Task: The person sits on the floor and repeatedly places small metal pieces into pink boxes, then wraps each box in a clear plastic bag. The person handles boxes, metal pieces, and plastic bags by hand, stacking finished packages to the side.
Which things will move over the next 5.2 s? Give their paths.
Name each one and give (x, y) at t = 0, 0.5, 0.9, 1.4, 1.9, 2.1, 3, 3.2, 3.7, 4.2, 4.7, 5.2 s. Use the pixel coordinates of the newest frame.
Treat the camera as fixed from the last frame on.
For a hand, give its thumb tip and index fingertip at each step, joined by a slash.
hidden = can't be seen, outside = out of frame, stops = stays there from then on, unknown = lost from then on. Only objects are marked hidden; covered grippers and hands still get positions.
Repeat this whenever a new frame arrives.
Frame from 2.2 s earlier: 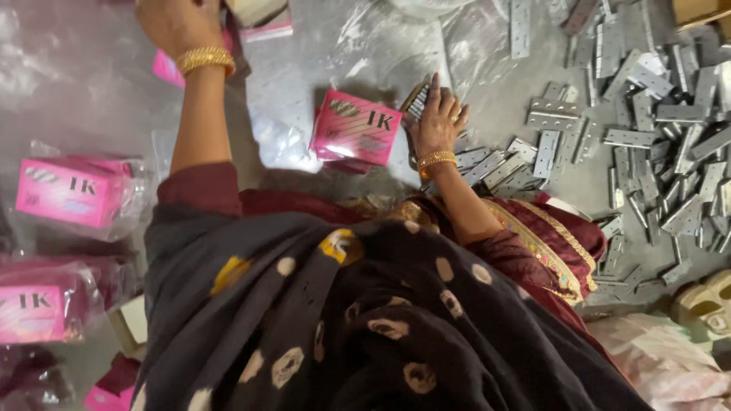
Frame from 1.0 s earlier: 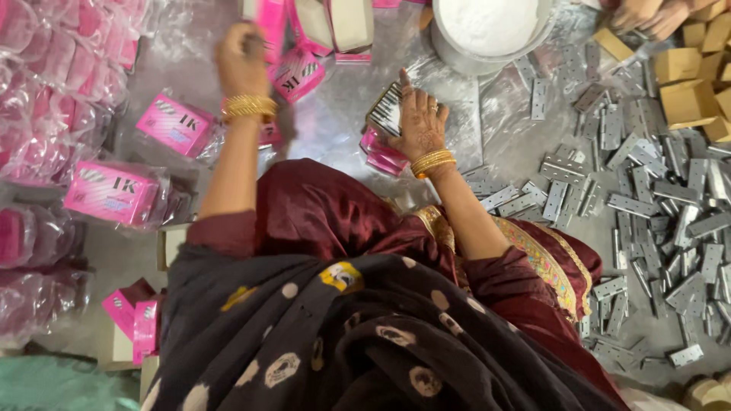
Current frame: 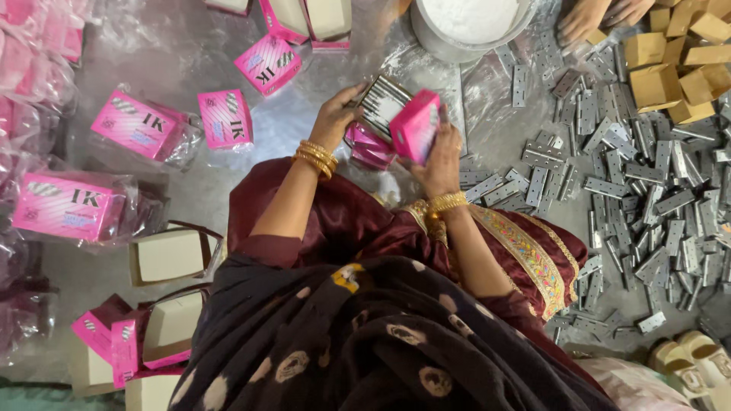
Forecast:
pink IK box (lid): (416, 126) (393, 109) (390, 111) (392, 113) (385, 112) (385, 107) (378, 126) (381, 128) (392, 121) stops
clear plastic bag: hidden hidden hidden hidden hidden hidden hidden hidden (267, 112) (430, 119) (451, 165) (441, 169)
left hand: (360, 108)/(365, 85) (371, 126)/(379, 94) (363, 128)/(368, 107) (357, 128)/(361, 119) (354, 122)/(356, 119) (354, 124)/(358, 122) (316, 103)/(307, 98) (291, 123)/(279, 102) (264, 89)/(259, 87) (433, 107)/(432, 97) (475, 122)/(456, 125) (454, 129)/(429, 134)
right hand: (400, 161)/(448, 105) (366, 127)/(416, 46) (359, 122)/(388, 42) (355, 118)/(376, 50) (348, 121)/(372, 53) (347, 117)/(362, 55) (414, 108)/(409, 113) (430, 105)/(409, 113) (434, 115)/(422, 115) (442, 110)/(442, 99) (468, 134)/(470, 120) (469, 139)/(473, 105)

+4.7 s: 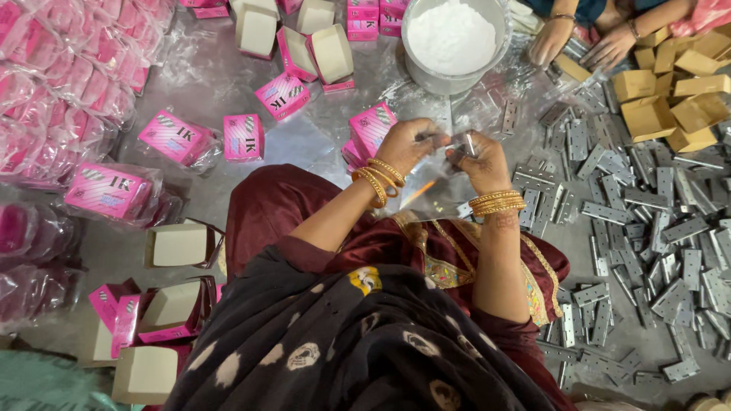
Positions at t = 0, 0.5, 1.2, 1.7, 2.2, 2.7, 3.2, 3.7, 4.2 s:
pink IK box (lid): (373, 128) (373, 128) (373, 128) (373, 128) (373, 128) (373, 128) (398, 145) (396, 150) (384, 152)
clear plastic bag: (434, 177) (428, 177) (429, 201) (413, 203) (394, 184) (390, 165) (401, 139) (400, 125) (385, 133)
left hand: (448, 135)/(437, 142) (434, 144)/(417, 151) (412, 146)/(408, 149) (413, 155)/(405, 165) (370, 156)/(375, 159) (365, 140)/(370, 138) (373, 115)/(378, 110) (371, 130)/(374, 124) (359, 164)/(362, 156)
right hand: (450, 152)/(451, 140) (447, 153)/(450, 125) (426, 168)/(428, 162) (421, 176)/(420, 167) (441, 169)/(433, 168) (424, 163)/(416, 163) (436, 132)/(432, 131) (427, 149)/(421, 152) (412, 174)/(416, 165)

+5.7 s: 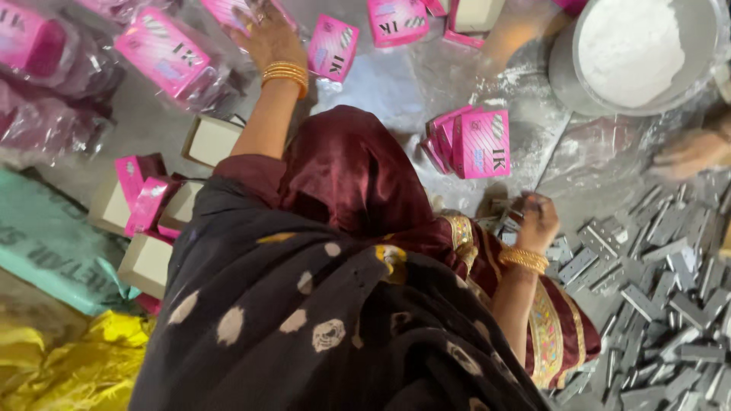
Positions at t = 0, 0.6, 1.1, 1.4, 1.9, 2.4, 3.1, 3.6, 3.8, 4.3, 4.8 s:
pink IK box (lid): (243, 14) (274, 14) stops
pink IK box: (484, 143) (484, 143) (484, 143) (484, 143) (484, 143) (484, 143) (484, 143) (484, 143) (484, 143) (484, 143) (494, 130)
pink IK box: (332, 48) (322, 8) outside stops
clear plastic bag: (254, 23) (274, 26) stops
clear plastic bag: hidden hidden (368, 71) (501, 131) (536, 154) (519, 158) (509, 186) (506, 172) (491, 194) (471, 150) (486, 127)
left hand: (291, 29)/outside (343, 53)/(318, 22) (358, 54)/(355, 59) (501, 91)/(504, 90) (541, 112)/(541, 104) (524, 121)/(526, 109) (542, 146)/(510, 141) (494, 123)/(496, 118) (466, 123)/(473, 122) (478, 90)/(476, 92) (487, 81)/(486, 78)
right hand: (530, 197)/(525, 194) (523, 218)/(520, 217) (523, 217)/(519, 216) (524, 178)/(558, 157) (571, 146)/(607, 134) (555, 147)/(563, 140) (532, 171)/(549, 155) (573, 159)/(560, 151) (564, 145)/(548, 145) (511, 146)/(505, 142) (523, 134)/(519, 138)

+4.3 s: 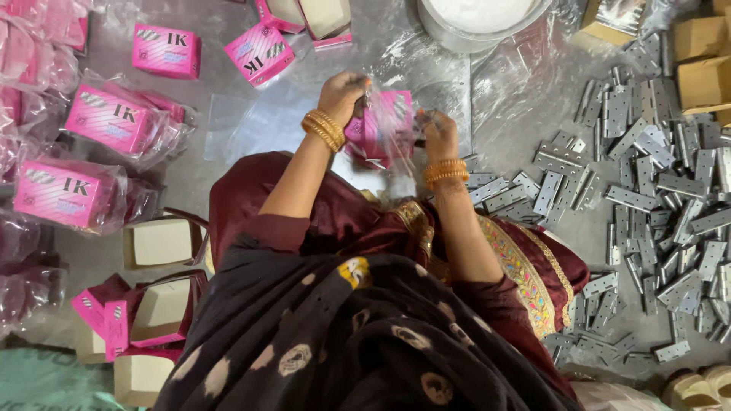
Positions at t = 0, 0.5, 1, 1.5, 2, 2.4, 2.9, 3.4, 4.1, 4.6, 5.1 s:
pink IK box: (387, 123) (391, 112) (392, 107) (394, 95) (384, 123) (385, 120) (377, 93) (372, 134) (80, 115) (98, 103) (98, 103)
clear plastic bag: (391, 137) (397, 108) (397, 93) (400, 74) (388, 100) (385, 102) (378, 85) (374, 120) (92, 123) (130, 111) (130, 111)
clear plastic bag: hidden hidden hidden hidden hidden hidden hidden hidden hidden (250, 104) (375, 114)
left hand: (366, 84)/(367, 86) (370, 72)/(368, 71) (363, 78)/(366, 67) (370, 87)/(368, 81) (353, 113)/(354, 104) (356, 99)/(354, 102) (359, 91)/(360, 93) (395, 127)/(403, 97) (182, 85)/(169, 72) (250, 102)/(245, 96) (362, 85)/(356, 74)
right hand: (424, 117)/(418, 115) (434, 100)/(432, 106) (427, 103)/(422, 109) (421, 103)/(419, 111) (417, 130)/(417, 119) (423, 110)/(422, 109) (439, 88)/(433, 92) (433, 114)/(427, 119) (449, 139)/(444, 141) (461, 148)/(456, 150) (429, 127)/(451, 91)

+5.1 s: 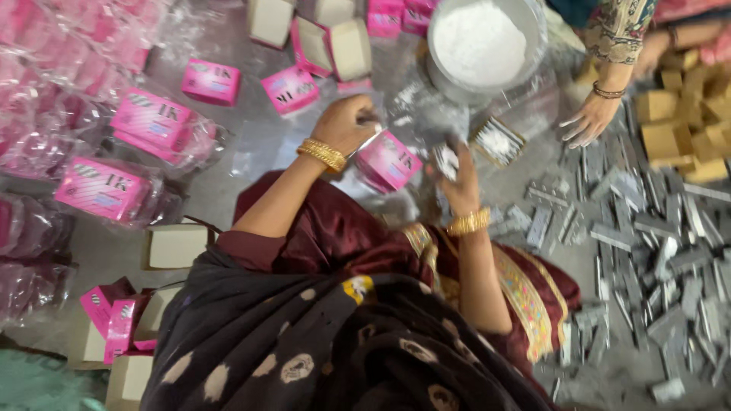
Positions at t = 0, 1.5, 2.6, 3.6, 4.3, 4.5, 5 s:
pink IK box: (389, 160) (389, 160) (386, 167) (389, 169) (389, 181) (388, 166) (267, 133)
clear plastic bag: (383, 154) (419, 202) (378, 167) (391, 151) (391, 171) (388, 162) (279, 134)
left hand: (373, 128)/(368, 119) (399, 156)/(397, 157) (360, 148)/(360, 145) (361, 163)/(363, 159) (362, 175)/(359, 173) (375, 172)/(365, 157) (287, 146)/(264, 127)
right hand: (430, 170)/(451, 140) (456, 172)/(452, 164) (403, 151)/(406, 166) (409, 172)/(408, 178) (418, 186)/(417, 188) (418, 173)/(416, 174) (385, 185)/(397, 169)

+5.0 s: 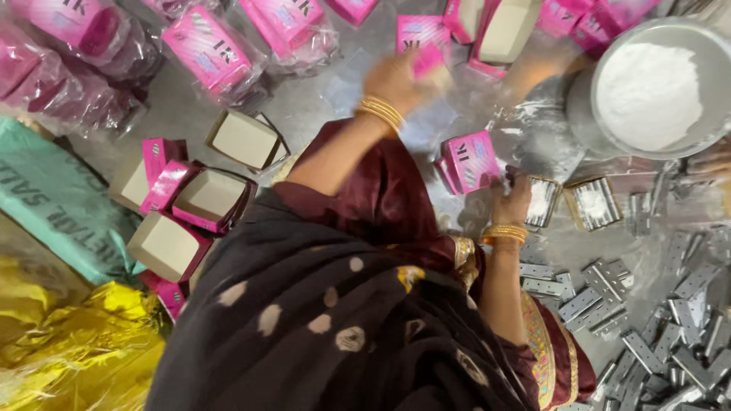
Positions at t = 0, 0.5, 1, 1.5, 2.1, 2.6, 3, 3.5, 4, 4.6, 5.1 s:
pink IK box: (428, 66) outside stops
pink IK box: (471, 161) (476, 149) (478, 151) (507, 173) (507, 173) (507, 173) (507, 173) (507, 173) (507, 173) (507, 173) (506, 166)
clear plastic bag: (432, 73) (322, 13) stops
clear plastic bag: hidden hidden (390, 81) (516, 163) (523, 199) (520, 207) (523, 199) (506, 206) (471, 185) (482, 177) (480, 156)
left hand: (433, 89)/(422, 58) (364, 38)/(361, 21) (384, 75)/(385, 64) (535, 138)/(533, 133) (543, 187)/(543, 172) (547, 178)/(529, 170) (551, 170)/(532, 173) (512, 137)/(512, 132) (480, 139)/(482, 146) (488, 135)/(489, 140) (486, 130)/(489, 123)
right hand: (491, 177)/(513, 169) (457, 171)/(506, 142) (462, 173)/(509, 144) (518, 168)/(534, 156) (553, 199)/(561, 188) (552, 205)/(561, 173) (539, 191)/(552, 177) (585, 197)/(574, 199) (491, 187)/(491, 182) (502, 199)/(507, 182) (521, 170)/(509, 175)

